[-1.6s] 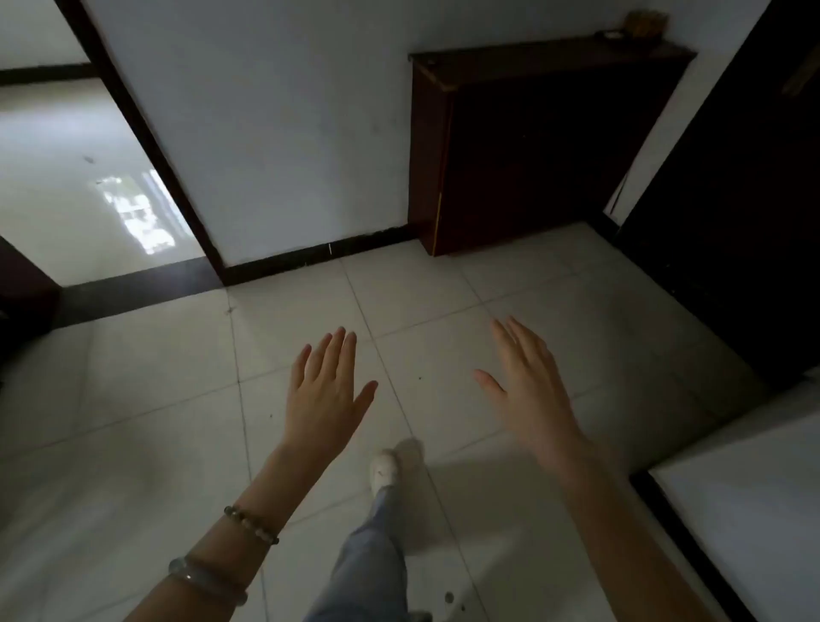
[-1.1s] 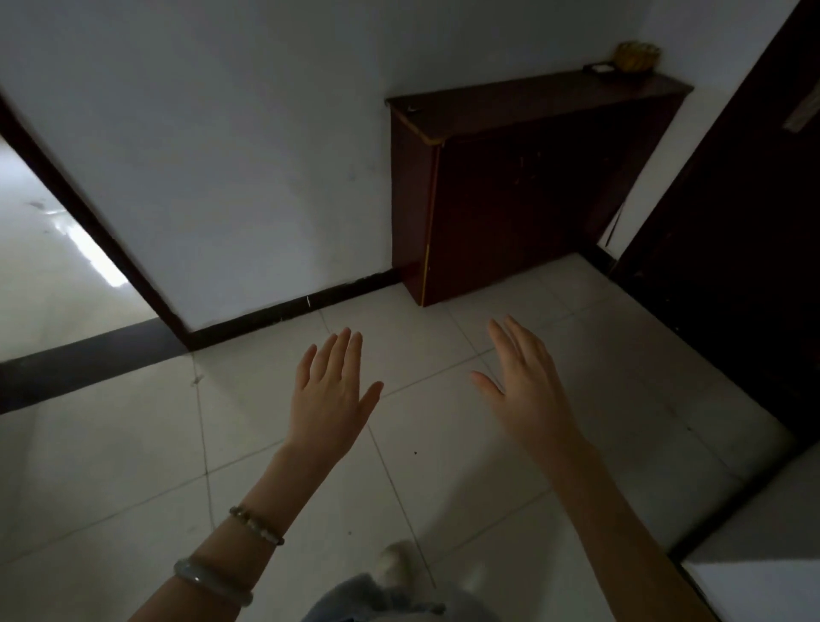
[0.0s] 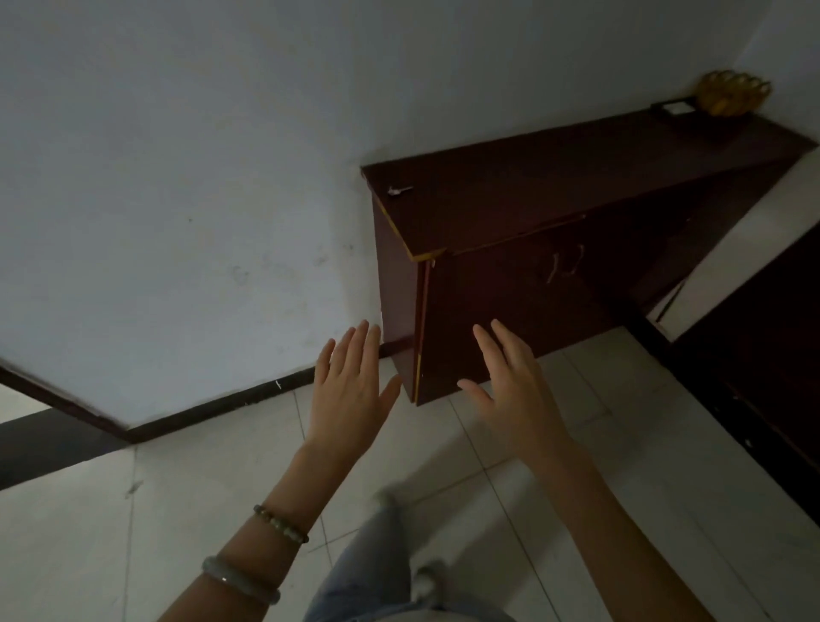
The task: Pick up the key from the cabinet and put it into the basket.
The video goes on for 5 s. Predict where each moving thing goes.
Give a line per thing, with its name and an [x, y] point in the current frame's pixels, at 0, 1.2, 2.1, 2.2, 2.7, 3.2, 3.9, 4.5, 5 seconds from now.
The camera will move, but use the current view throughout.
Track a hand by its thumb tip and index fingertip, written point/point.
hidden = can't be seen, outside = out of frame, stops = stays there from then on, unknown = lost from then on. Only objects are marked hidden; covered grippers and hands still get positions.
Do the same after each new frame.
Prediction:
small silver key: [398, 191] [398, 191] [390, 176] [391, 170] [472, 175] [578, 198] outside outside outside
left hand: [401, 375]/[371, 330] [373, 203]/[356, 178] [369, 200]/[350, 178] [374, 200]/[357, 176] [438, 219]/[431, 195] [521, 233]/[521, 206] [741, 239]/[737, 210] [811, 173]/[797, 153] [790, 127]/[780, 104]
right hand: [461, 381]/[477, 328] [404, 184]/[408, 158] [394, 176]/[390, 175] [400, 165]/[396, 163] [476, 165]/[473, 159] [585, 189]/[583, 183] outside outside outside

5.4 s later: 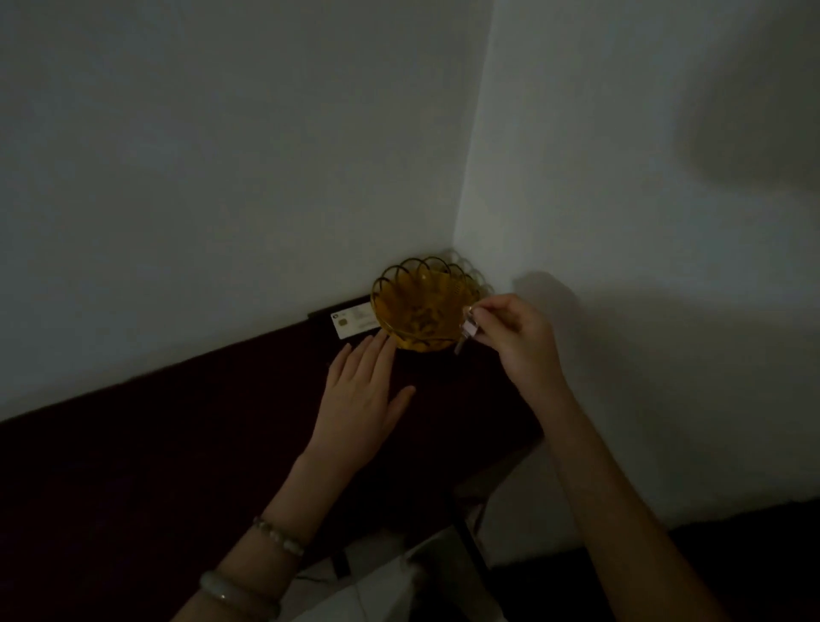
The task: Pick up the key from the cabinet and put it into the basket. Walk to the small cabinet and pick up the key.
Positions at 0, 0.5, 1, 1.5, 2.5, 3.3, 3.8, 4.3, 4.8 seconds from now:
small silver key: [468, 333] [422, 316] [424, 320] [423, 312] hidden hidden hidden hidden hidden
left hand: [407, 387]/[389, 339] [411, 364]/[417, 330] [411, 365]/[419, 329] [417, 363]/[405, 309] outside unknown
right hand: [475, 313]/[471, 312] [417, 296]/[415, 300] [431, 301]/[425, 301] [443, 312]/[446, 281] outside unknown

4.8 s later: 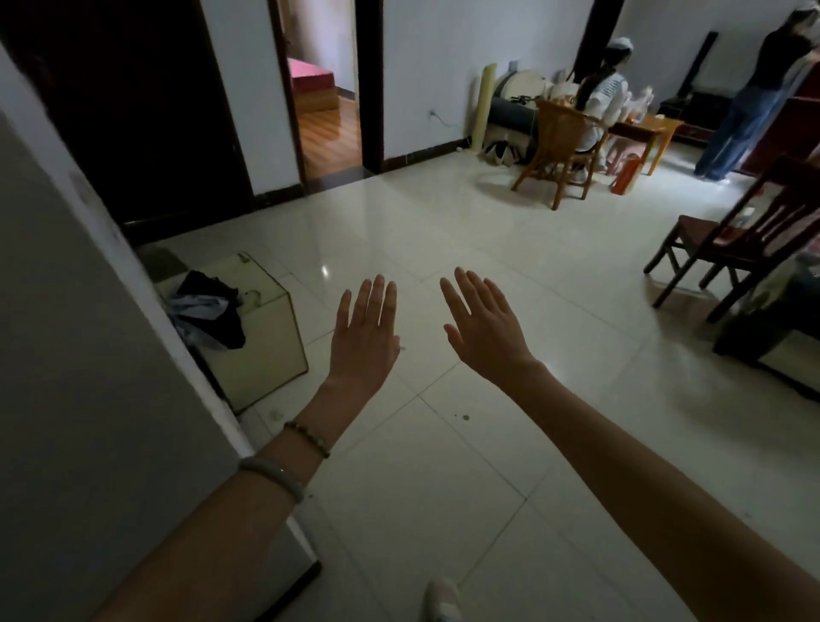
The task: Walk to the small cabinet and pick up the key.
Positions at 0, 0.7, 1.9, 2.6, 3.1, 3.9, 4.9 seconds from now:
left hand: [393, 342]/[385, 284] [393, 234]/[383, 200] [336, 156]/[320, 136] [271, 142]/[252, 128] [221, 156]/[199, 144] [243, 209]/[229, 211] [263, 262]/[254, 269]
right hand: [449, 327]/[450, 282] [424, 230]/[418, 201] [355, 146]/[344, 129] [282, 131]/[268, 116] [224, 141]/[207, 131] [223, 203]/[207, 204] [251, 255]/[248, 258]

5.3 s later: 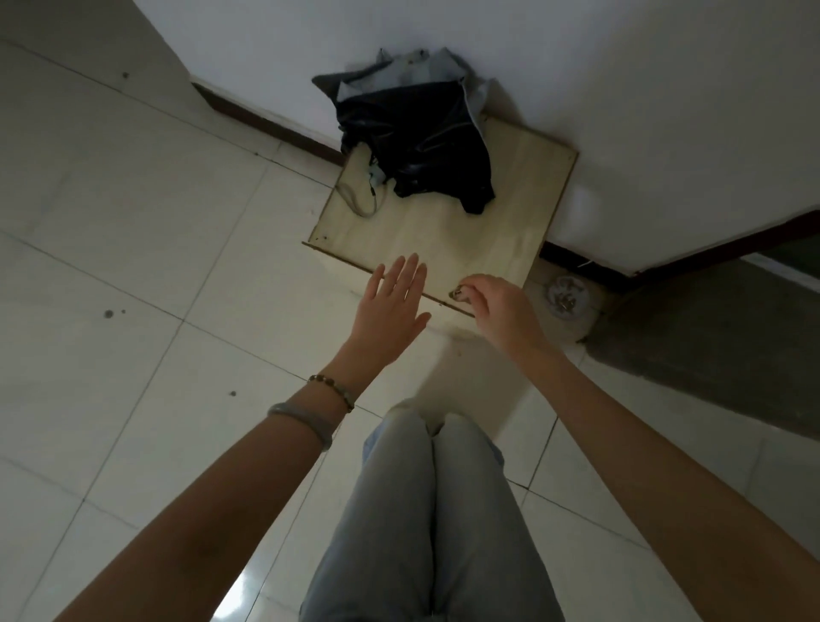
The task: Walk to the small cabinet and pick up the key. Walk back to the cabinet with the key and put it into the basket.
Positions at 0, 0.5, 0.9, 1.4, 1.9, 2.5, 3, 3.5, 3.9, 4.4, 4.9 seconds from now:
long brass key: [460, 295] [333, 317] outside hidden hidden outside outside outside outside outside outside
left hand: [426, 313]/[417, 265] [248, 340]/[150, 242] outside unknown
right hand: [468, 287]/[461, 287] [345, 245]/[322, 256] unknown

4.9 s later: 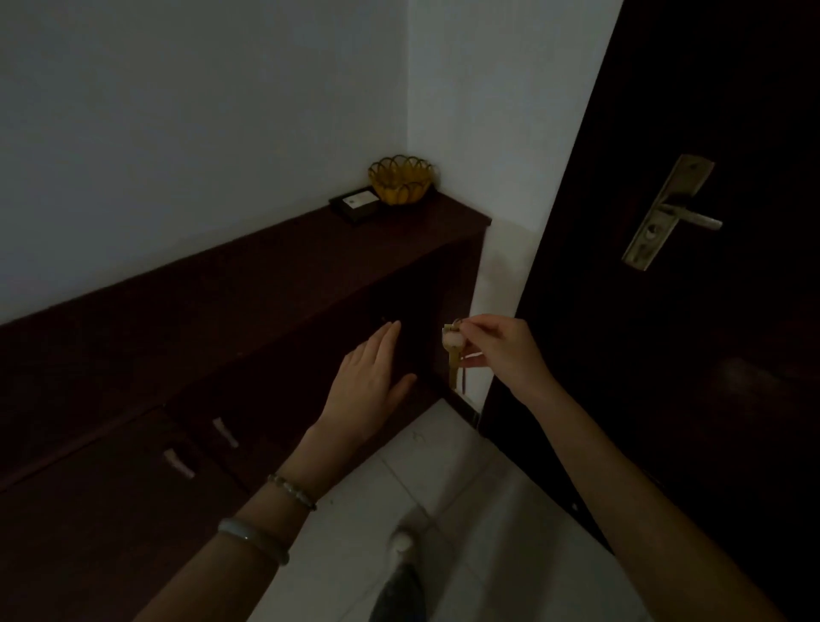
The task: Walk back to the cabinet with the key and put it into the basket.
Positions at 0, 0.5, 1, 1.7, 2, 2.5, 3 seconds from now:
long brass key: [454, 350] [439, 232] [422, 169] [400, 175] [404, 187] [404, 179] [403, 158]
left hand: [415, 373]/[398, 317] [419, 251]/[408, 210] [400, 191]/[391, 164] [396, 185]/[401, 184] [397, 186]/[401, 184] [400, 183]/[401, 182] [394, 160]/[386, 133]
right hand: [462, 324]/[451, 325] [445, 217]/[436, 219] [428, 156]/[422, 160] [401, 167]/[397, 168] [407, 176]/[404, 181] [405, 172]/[404, 174] [419, 146]/[418, 125]

